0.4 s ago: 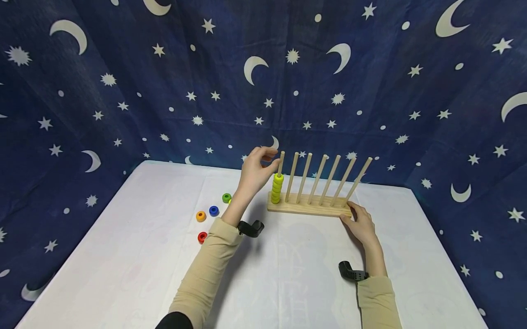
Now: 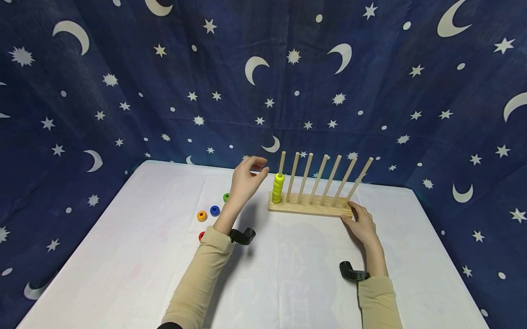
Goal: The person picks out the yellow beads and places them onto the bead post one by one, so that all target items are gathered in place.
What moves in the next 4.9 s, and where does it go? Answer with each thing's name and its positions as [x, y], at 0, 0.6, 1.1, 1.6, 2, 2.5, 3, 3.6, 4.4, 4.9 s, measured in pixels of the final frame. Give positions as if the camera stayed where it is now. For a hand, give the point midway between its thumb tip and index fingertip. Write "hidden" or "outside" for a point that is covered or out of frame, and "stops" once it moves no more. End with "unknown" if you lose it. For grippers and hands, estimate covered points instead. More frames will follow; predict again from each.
left hand: [269, 166] [255, 179] [246, 187] [242, 191] [241, 195] [238, 199] [239, 205] [238, 207] [239, 206] [241, 200]

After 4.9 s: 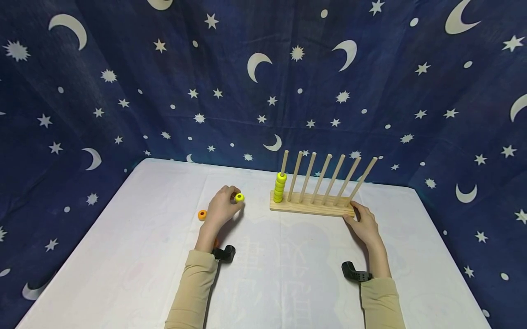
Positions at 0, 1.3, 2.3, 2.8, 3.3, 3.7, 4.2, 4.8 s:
yellow bead: [240, 197] [239, 182] [246, 171] [255, 158] [267, 151] [276, 148] [285, 148] [286, 151]
left hand: [242, 199] [241, 183] [249, 171] [258, 158] [270, 151] [280, 148] [288, 147] [290, 150]

